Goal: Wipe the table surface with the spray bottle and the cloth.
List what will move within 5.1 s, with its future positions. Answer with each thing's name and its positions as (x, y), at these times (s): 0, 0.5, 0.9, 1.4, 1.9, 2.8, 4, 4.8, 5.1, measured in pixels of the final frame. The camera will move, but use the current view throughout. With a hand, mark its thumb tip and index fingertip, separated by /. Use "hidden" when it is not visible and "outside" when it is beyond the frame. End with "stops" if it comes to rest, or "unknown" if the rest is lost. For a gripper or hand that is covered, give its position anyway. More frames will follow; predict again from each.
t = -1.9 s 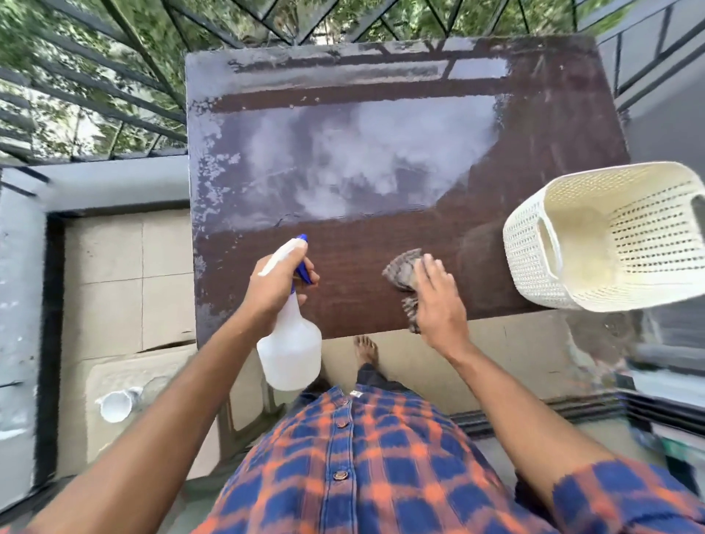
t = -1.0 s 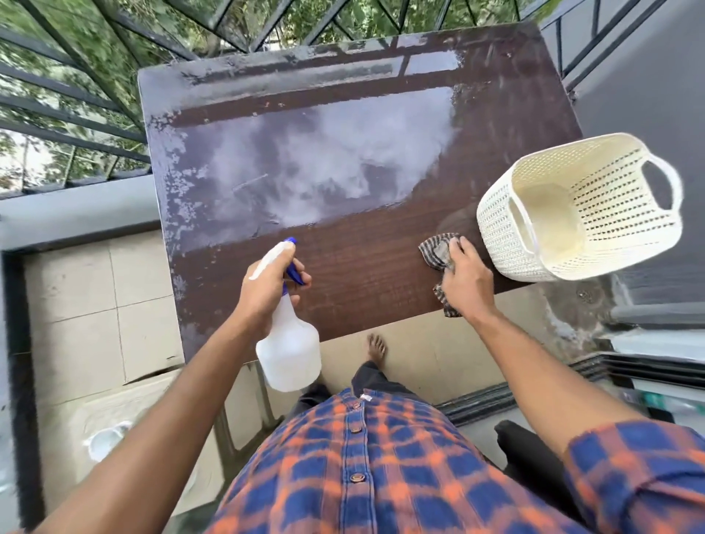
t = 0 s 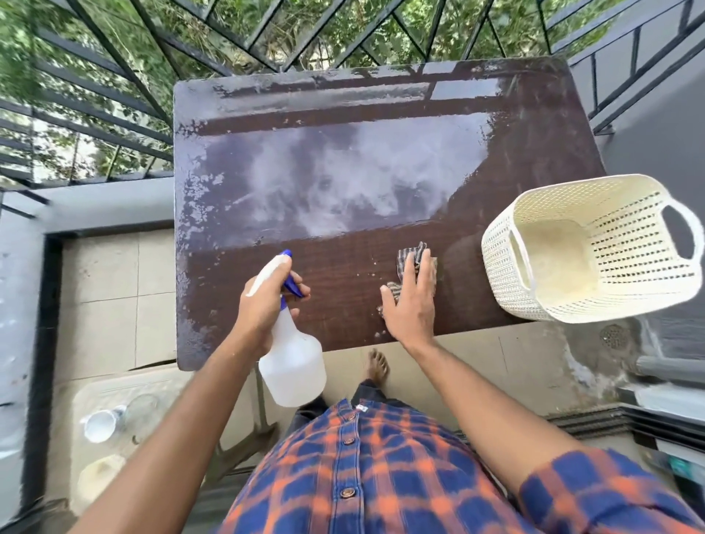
white spray bottle with blue nozzle: (289, 347) (271, 365) (276, 373) (244, 399) (219, 428) (169, 454) (122, 421) (126, 312) (135, 261)
dark checkered cloth: (410, 270) (307, 328) (410, 281) (352, 272) (285, 338) (231, 369) (205, 234) (176, 174) (181, 239)
left hand: (288, 260)/(301, 280) (264, 277)/(278, 297) (271, 285)/(283, 306) (233, 308)/(249, 329) (195, 340)/(211, 358) (118, 383)/(138, 396) (83, 347)/(105, 357) (93, 234)/(111, 250) (108, 182)/(125, 197)
right hand: (384, 287)/(413, 253) (342, 336)/(306, 325) (428, 307)/(413, 273) (367, 288)/(360, 245) (315, 350)/(287, 321) (260, 366)/(229, 349) (219, 244)/(204, 218) (190, 173)/(170, 159) (198, 237)/(180, 234)

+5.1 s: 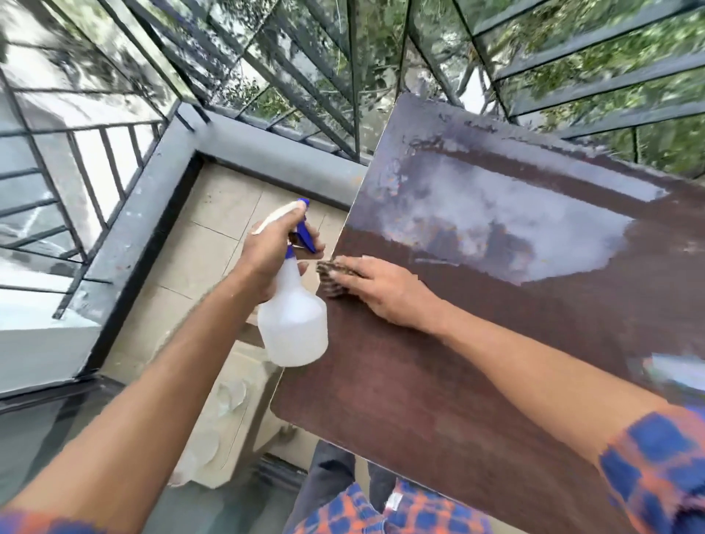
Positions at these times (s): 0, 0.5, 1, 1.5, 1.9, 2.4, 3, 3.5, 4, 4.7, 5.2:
white spray bottle with blue nozzle: (292, 304) (309, 234) (344, 237) (354, 287) (361, 306) (377, 340) (371, 408) (360, 427) (398, 451) (377, 450) (406, 436)
dark checkered cloth: (334, 277) (403, 108) (456, 137) (550, 181) (422, 290) (432, 277) (625, 460) (480, 423) (620, 508) (425, 416) (472, 418)
left hand: (306, 208)/(313, 230) (352, 121)/(357, 133) (409, 127)/(413, 146) (439, 186)/(440, 214) (455, 220)/(453, 253) (483, 278)/(479, 315) (473, 386)/(464, 422) (452, 413)/(442, 449) (514, 451)/(508, 479) (510, 465)/(517, 498) (543, 463)/(545, 497)
right hand: (351, 284)/(335, 271) (427, 106)/(421, 80) (477, 152)/(476, 113) (567, 198)/(583, 164) (470, 315)/(454, 282) (468, 316)/(459, 281) (593, 472)/(659, 460) (480, 477)/(505, 452) (605, 530)/(647, 519) (503, 506)/(484, 476) (523, 510)/(527, 463)

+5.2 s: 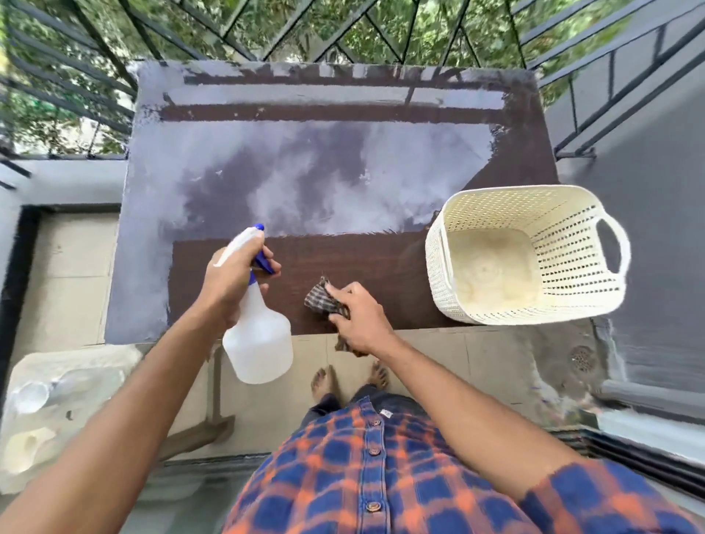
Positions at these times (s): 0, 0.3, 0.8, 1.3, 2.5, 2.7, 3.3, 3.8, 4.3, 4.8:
white spray bottle with blue nozzle: (256, 325) (271, 281) (428, 216) (456, 248) (82, 259) (82, 259) (82, 259) (82, 259) (82, 259) (126, 244)
dark checkered cloth: (327, 303) (386, 326) (532, 269) (499, 267) (214, 272) (214, 272) (214, 272) (214, 272) (228, 278) (228, 278)
cream plastic basket: (524, 255) (524, 255) (524, 255) (524, 255) (509, 243) (434, 218) (151, 260) (174, 255) (179, 258) (179, 258)
left hand: (261, 235)/(269, 256) (272, 175)/(282, 195) (510, 76)/(514, 95) (536, 221)/(504, 202) (434, 251)/(427, 255) (348, 233)/(346, 238) (49, 281)/(62, 277) (75, 265)/(90, 260) (136, 270)/(121, 215) (172, 232)/(176, 217)
right hand: (333, 316)/(329, 286) (386, 302)/(375, 280) (544, 245)/(539, 225) (534, 268)/(523, 247) (585, 242)/(578, 240) (518, 213)/(516, 214) (245, 249)/(246, 251) (249, 250)/(257, 235) (223, 270)/(222, 237) (217, 254)/(224, 241)

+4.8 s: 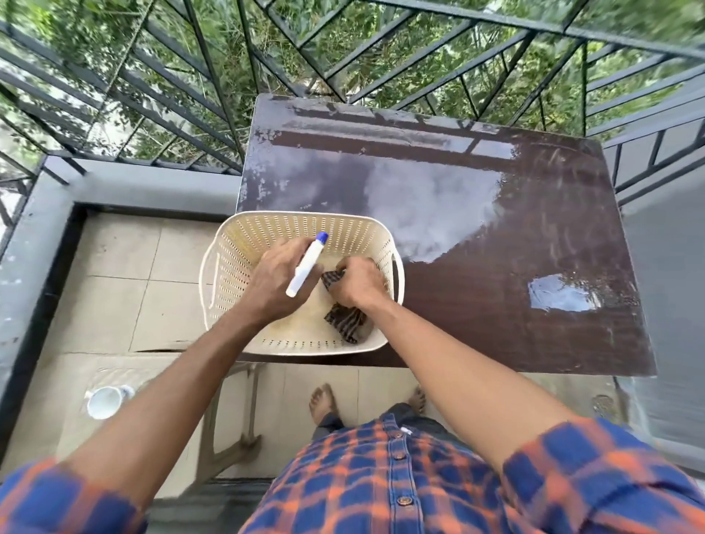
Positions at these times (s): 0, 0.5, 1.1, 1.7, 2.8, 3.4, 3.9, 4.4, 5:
white spray bottle with blue nozzle: (304, 277) (333, 236) (573, 230) (557, 220) (534, 149) (506, 146) (484, 148) (491, 167) (503, 180)
dark checkered cloth: (344, 308) (421, 234) (563, 236) (523, 219) (607, 147) (566, 134) (440, 121) (529, 128) (590, 181)
left hand: (321, 265)/(317, 249) (325, 146)/(328, 156) (532, 160)/(536, 181) (517, 166)/(522, 185) (511, 114)/(515, 130) (479, 109)/(486, 124) (453, 109)/(463, 124) (461, 128)/(468, 143) (478, 142)/(483, 158)
right hand: (336, 285)/(338, 272) (418, 217)/(416, 191) (562, 244)/(561, 232) (525, 246)/(517, 221) (594, 158)/(605, 140) (561, 144)/(562, 122) (439, 147)/(427, 122) (520, 149)/(518, 120) (578, 199)/(581, 178)

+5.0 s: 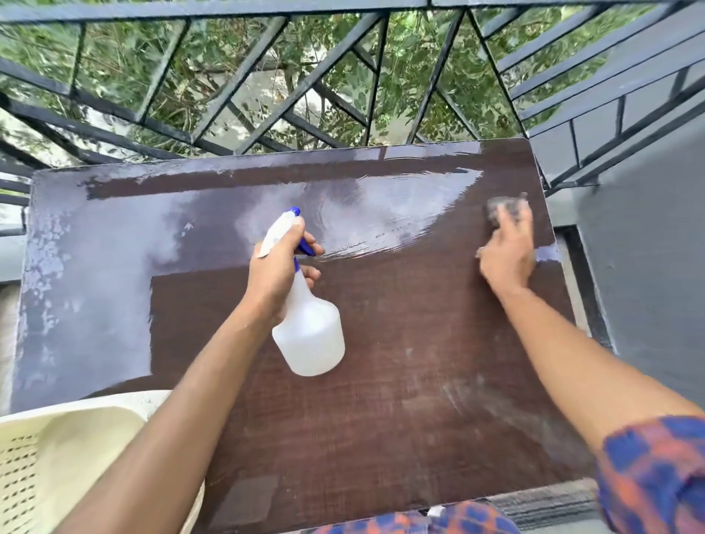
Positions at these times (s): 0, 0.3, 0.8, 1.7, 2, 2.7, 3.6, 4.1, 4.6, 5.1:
white spray bottle with blue nozzle: (305, 315) (314, 329) (340, 352) (423, 411) (435, 413) (422, 449) (409, 514) (416, 533) (376, 532) outside
dark checkered cloth: (504, 214) (399, 221) (537, 234) (526, 324) (510, 289) (505, 339) (494, 423) (497, 298) (472, 407) (399, 384)
left hand: (301, 222)/(312, 245) (313, 233)/(324, 255) (346, 254)/(356, 276) (435, 307)/(441, 330) (448, 309)/(451, 329) (424, 342)/(430, 362) (398, 404)/(409, 422) (396, 422)/(408, 441) (362, 422)/(373, 439) (328, 439)/(342, 457)
right hand: (495, 238)/(496, 205) (406, 247)/(395, 214) (534, 260)/(529, 228) (557, 293)/(552, 278) (511, 308)/(516, 275) (489, 350)/(497, 315) (488, 440)/(478, 404) (481, 300)/(491, 272) (481, 420)/(474, 385) (395, 406)/(384, 368)

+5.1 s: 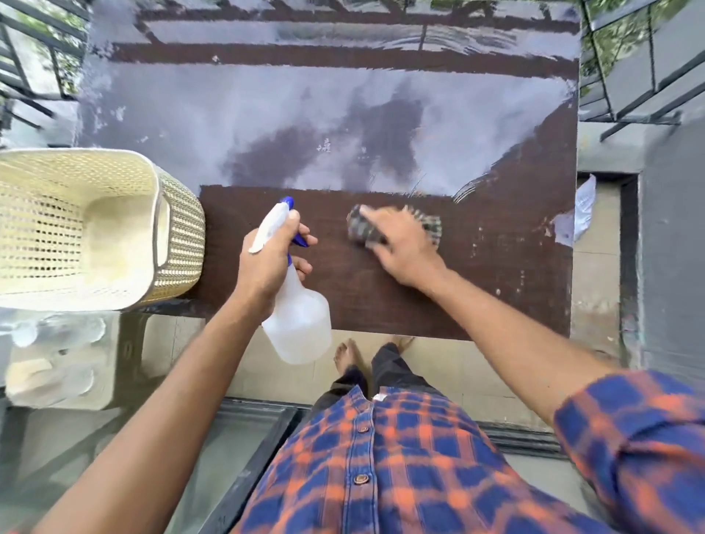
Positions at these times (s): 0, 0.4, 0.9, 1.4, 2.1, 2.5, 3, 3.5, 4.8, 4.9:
white spray bottle with blue nozzle: (294, 305) (279, 321) (265, 342) (287, 339) (303, 337) (360, 335) (415, 351) (448, 355) (466, 347) (461, 347)
dark checkered cloth: (380, 226) (380, 248) (345, 276) (462, 313) (427, 288) (553, 306) (502, 234) (587, 303) (586, 176) (556, 178)
left hand: (295, 212)/(306, 234) (282, 232)/(293, 253) (263, 254)/(277, 271) (303, 257)/(311, 276) (321, 254)/(329, 273) (380, 249)/(385, 269) (433, 260)/(437, 281) (476, 266)/(475, 287) (497, 257)/(495, 279) (488, 256)/(487, 279)
right hand: (373, 245)/(368, 209) (387, 260)/(375, 226) (342, 296)/(323, 264) (462, 321)/(441, 288) (432, 300)/(411, 276) (543, 317)/(529, 282) (499, 248)/(487, 218) (593, 313)/(570, 285) (580, 191)/(569, 158) (568, 194)/(549, 163)

